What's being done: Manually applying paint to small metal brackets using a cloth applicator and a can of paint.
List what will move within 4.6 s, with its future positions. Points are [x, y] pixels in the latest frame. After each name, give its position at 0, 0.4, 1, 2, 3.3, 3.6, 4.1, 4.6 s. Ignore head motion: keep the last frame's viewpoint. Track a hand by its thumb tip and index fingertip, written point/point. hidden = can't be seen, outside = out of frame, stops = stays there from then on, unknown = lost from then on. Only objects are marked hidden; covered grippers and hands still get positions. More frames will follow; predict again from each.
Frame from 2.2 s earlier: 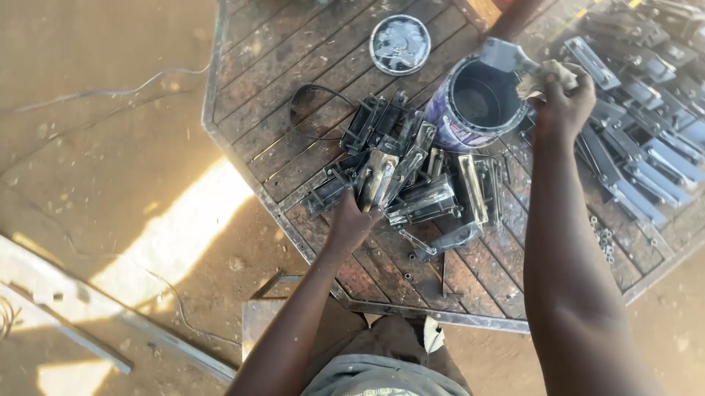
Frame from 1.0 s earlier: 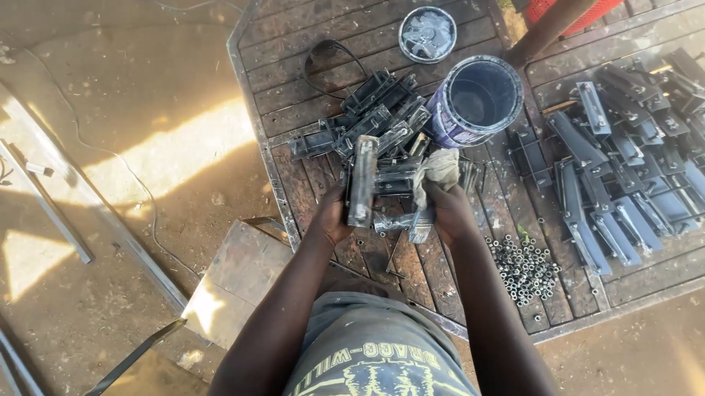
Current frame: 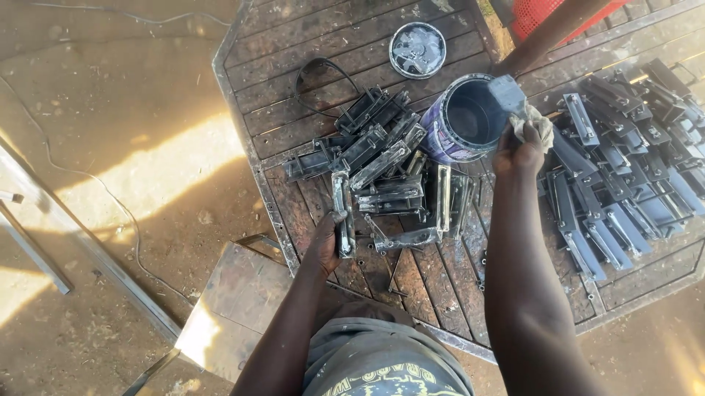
metal bracket with bolts: [343, 213] [347, 207] [387, 221] [406, 230] [389, 233] stops
left hand: [347, 214]/[349, 216] [351, 206]/[350, 205] [395, 211]/[393, 215] [412, 219]/[405, 217] [396, 210]/[388, 217] [397, 215]/[396, 230] [383, 211]/[391, 226] [387, 209]/[388, 220]
right hand: [531, 120]/[530, 124] [512, 139]/[512, 148] [399, 206]/[400, 197] [453, 223]/[451, 220] [427, 257]/[424, 245] [426, 253]/[422, 246] [427, 264]/[416, 247] [430, 247]/[415, 240]

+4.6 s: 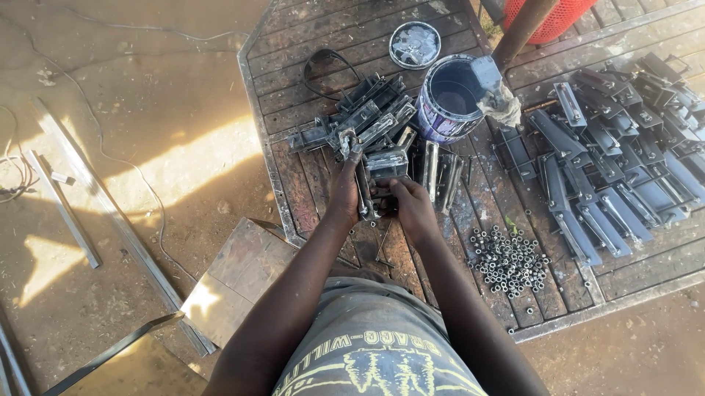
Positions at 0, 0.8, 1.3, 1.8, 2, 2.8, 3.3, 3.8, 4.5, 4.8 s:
metal bracket with bolts: [359, 176] [363, 152] [372, 112] [394, 136] [404, 164] [407, 168] [401, 148] [392, 142] [382, 136] [383, 137]
left hand: [358, 150]/[361, 165] [363, 129]/[368, 143] [378, 91]/[380, 110] [401, 105]/[388, 123] [415, 142]/[401, 149] [417, 141]/[407, 145] [404, 117]/[421, 130] [393, 116]/[402, 130] [377, 109]/[392, 116] [378, 111]/[393, 113]
right hand: [394, 184]/[383, 180] [392, 171]/[382, 166] [399, 138]/[388, 132] [424, 162]/[410, 159] [440, 174]/[426, 183] [442, 194]/[437, 189] [445, 166]/[427, 174] [414, 169]/[412, 179] [411, 160]/[409, 169] [408, 157]/[406, 167]

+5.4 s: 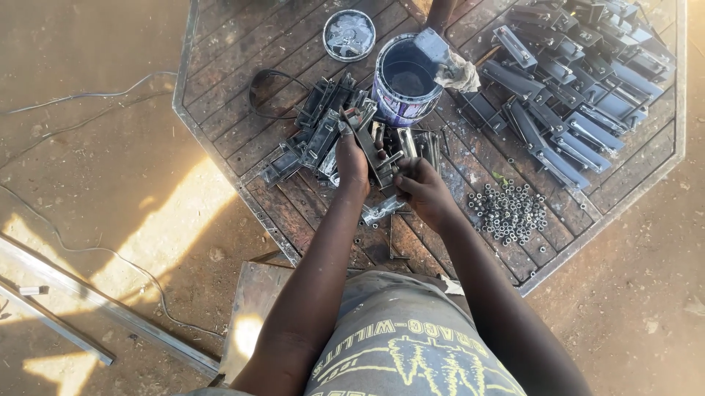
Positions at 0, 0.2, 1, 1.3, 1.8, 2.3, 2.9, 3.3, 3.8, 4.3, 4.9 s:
metal bracket with bolts: [369, 148] [372, 153] [366, 150] [367, 150] [369, 151] [379, 152] [378, 173] [412, 171] [430, 164] [444, 160] [480, 146]
left hand: [348, 120]/[365, 129] [349, 125]/[368, 129] [346, 127]/[367, 132] [347, 127]/[367, 132] [353, 125]/[376, 134] [364, 126]/[382, 135] [374, 148]/[377, 160] [412, 156]/[403, 163] [426, 155]/[421, 151] [441, 150]/[436, 153] [468, 155]/[466, 139]
right hand: [394, 178]/[399, 166] [398, 165]/[398, 166] [395, 178]/[389, 168] [394, 178]/[388, 166] [400, 182]/[392, 169] [407, 170]/[400, 170] [497, 195]/[506, 195] [422, 176]/[430, 167] [442, 160]/[441, 157] [468, 153]/[462, 163] [521, 124]/[482, 128]

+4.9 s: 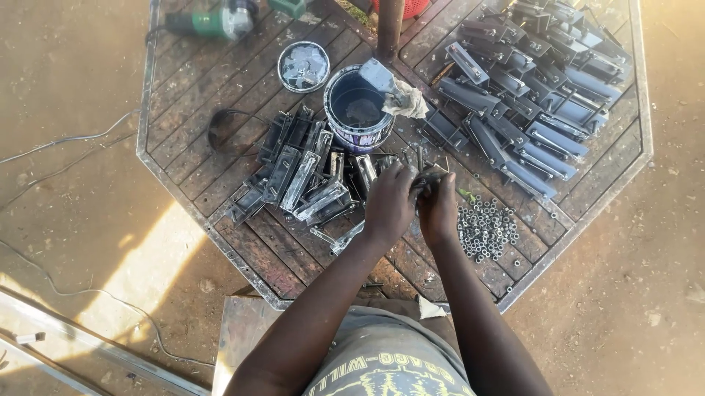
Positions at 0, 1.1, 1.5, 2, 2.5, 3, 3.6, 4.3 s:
metal bracket with bolts: [424, 181] [380, 178] [363, 194] [363, 183] [367, 183] [370, 183] [379, 187] [373, 184]
left hand: [416, 190]/[412, 174] [390, 167]/[371, 161] [351, 166]/[359, 157] [357, 160]/[355, 147] [356, 163]/[360, 152] [368, 168]/[361, 160] [377, 168]/[370, 160] [365, 169]/[366, 160]
right hand: [455, 162]/[424, 163] [385, 187]/[396, 159] [401, 164]/[399, 162] [396, 170]/[374, 156] [399, 170]/[384, 159] [398, 167]/[384, 159] [395, 167]/[390, 186] [393, 169]/[389, 178]

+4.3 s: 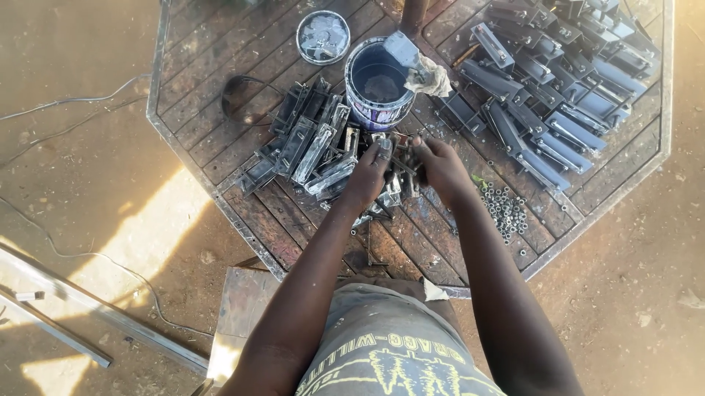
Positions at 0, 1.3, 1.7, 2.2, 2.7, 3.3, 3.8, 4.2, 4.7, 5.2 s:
metal bracket with bolts: [392, 160] [398, 163] [397, 167] [400, 165] [394, 166] [390, 171] [394, 174] [402, 178] [394, 179] [389, 195]
left hand: [386, 142]/[386, 135] [395, 147]/[389, 140] [399, 151]/[386, 144] [403, 146]/[387, 143] [394, 150]/[386, 147] [389, 153]/[382, 148] [393, 156]/[386, 146] [394, 163]/[406, 157] [391, 158]/[389, 147] [375, 181]/[368, 165]
right hand: [414, 144]/[409, 154] [409, 160]/[412, 152] [414, 155]/[416, 163] [416, 158]/[415, 164] [406, 153]/[408, 153] [408, 160]/[410, 156] [419, 156]/[413, 165] [422, 173]/[428, 170] [414, 190]/[423, 180] [407, 169]/[408, 182]

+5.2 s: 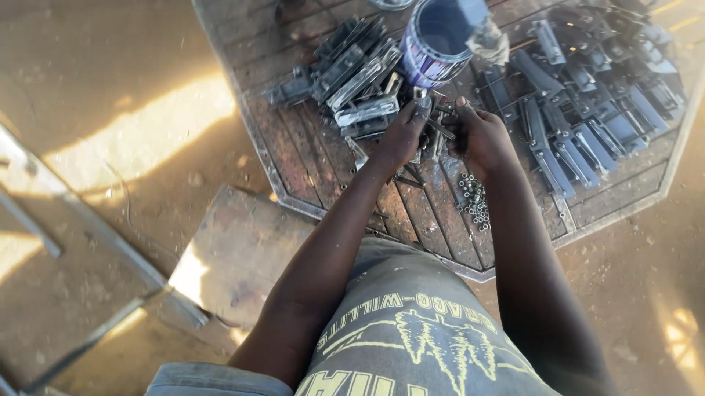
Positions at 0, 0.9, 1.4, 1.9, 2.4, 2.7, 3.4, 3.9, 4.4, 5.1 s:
metal bracket with bolts: [432, 123] [444, 146] [463, 143] [455, 137] [448, 142] [427, 144] [426, 173] [417, 170] [426, 158] [452, 166]
left hand: [430, 97]/[418, 93] [428, 124]/[422, 113] [462, 121]/[432, 117] [434, 127]/[434, 122] [440, 127]/[445, 122] [429, 128]/[426, 127] [431, 150]/[409, 153] [407, 149]/[401, 151] [413, 152]/[409, 152] [441, 170]/[441, 168]
right hand: [460, 100]/[453, 117] [476, 115]/[464, 136] [489, 128]/[486, 121] [486, 121]/[477, 133] [475, 134]/[476, 126] [488, 127]/[490, 126] [473, 163]/[469, 163] [464, 168]/[463, 164] [436, 184]/[449, 175] [460, 180]/[463, 177]

